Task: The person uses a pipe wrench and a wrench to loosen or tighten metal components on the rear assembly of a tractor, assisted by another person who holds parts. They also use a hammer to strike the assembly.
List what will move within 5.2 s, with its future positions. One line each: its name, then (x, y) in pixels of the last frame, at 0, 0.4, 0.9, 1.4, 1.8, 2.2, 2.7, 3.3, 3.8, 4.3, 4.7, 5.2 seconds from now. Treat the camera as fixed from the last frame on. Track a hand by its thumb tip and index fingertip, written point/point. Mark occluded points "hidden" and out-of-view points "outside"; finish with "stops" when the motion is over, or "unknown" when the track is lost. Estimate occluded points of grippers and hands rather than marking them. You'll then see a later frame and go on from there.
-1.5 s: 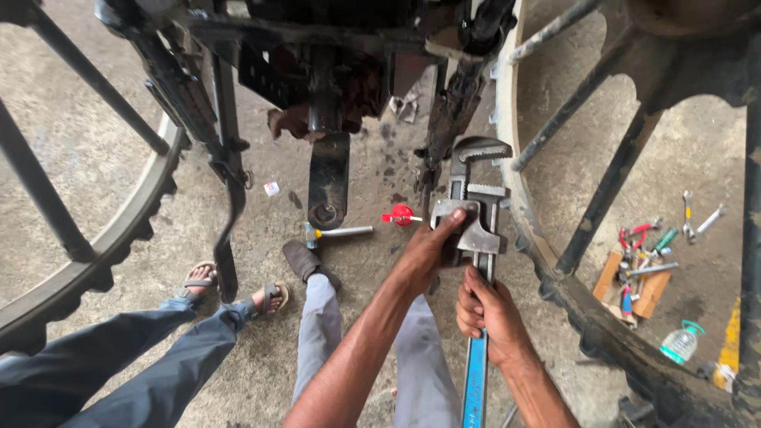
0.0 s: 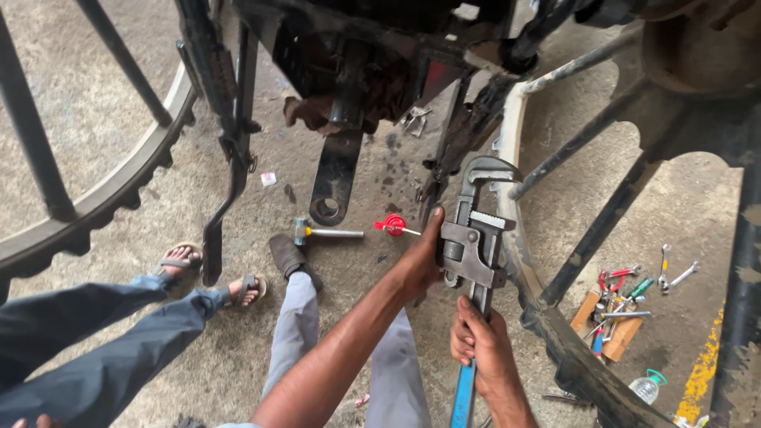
pipe wrench with blue handle: (479, 285) (544, 251) (547, 214) (561, 204) (509, 240) (540, 235) (576, 196) (577, 192) (569, 179) (573, 175) (564, 191) (576, 172)
left hand: (438, 213)/(472, 237) (407, 232)/(425, 247) (377, 235)/(388, 243) (425, 238)/(437, 242) (535, 221)/(558, 239) (556, 208)/(592, 223) (583, 167)/(607, 160) (584, 177)/(608, 181) (416, 114)/(423, 107) (449, 100)/(457, 98) (434, 92)/(452, 95) (434, 89)/(448, 96)
right hand: (466, 303)/(466, 324) (524, 261)/(531, 279) (565, 231)/(557, 216) (561, 219)/(574, 211) (509, 279)/(521, 251) (531, 263)/(548, 227) (579, 223)/(586, 184) (580, 220)/(585, 185) (579, 205)/(575, 170) (577, 199)/(583, 171) (586, 210)/(570, 191) (584, 195)/(591, 181)

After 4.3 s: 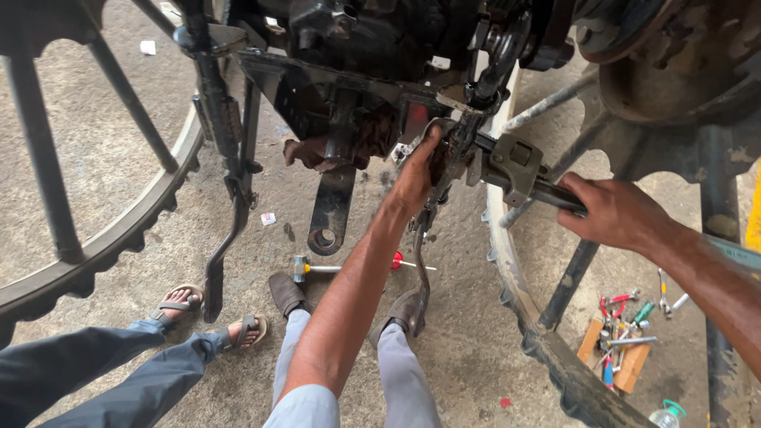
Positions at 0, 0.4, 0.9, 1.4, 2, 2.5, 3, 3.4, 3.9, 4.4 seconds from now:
pipe wrench with blue handle: (552, 195) (545, 209) (554, 192) (551, 179) (553, 171) (563, 160) (572, 159) (573, 142) (575, 150) (565, 144)
left hand: (434, 133)/(442, 130) (421, 128)/(437, 127) (420, 124)/(434, 128) (415, 127)/(439, 131) (409, 120)/(422, 125) (411, 120)/(452, 119) (419, 120)/(456, 112) (415, 124)/(452, 109) (411, 126)/(450, 113) (405, 131)/(443, 115)
right hand: (558, 217)/(560, 191) (568, 225)/(551, 209) (564, 212)/(569, 198) (557, 197)/(566, 181) (566, 191)/(573, 169) (572, 179)/(583, 165) (581, 173)/(587, 156) (584, 158)/(585, 128) (584, 168)/(585, 146) (580, 158)/(576, 135)

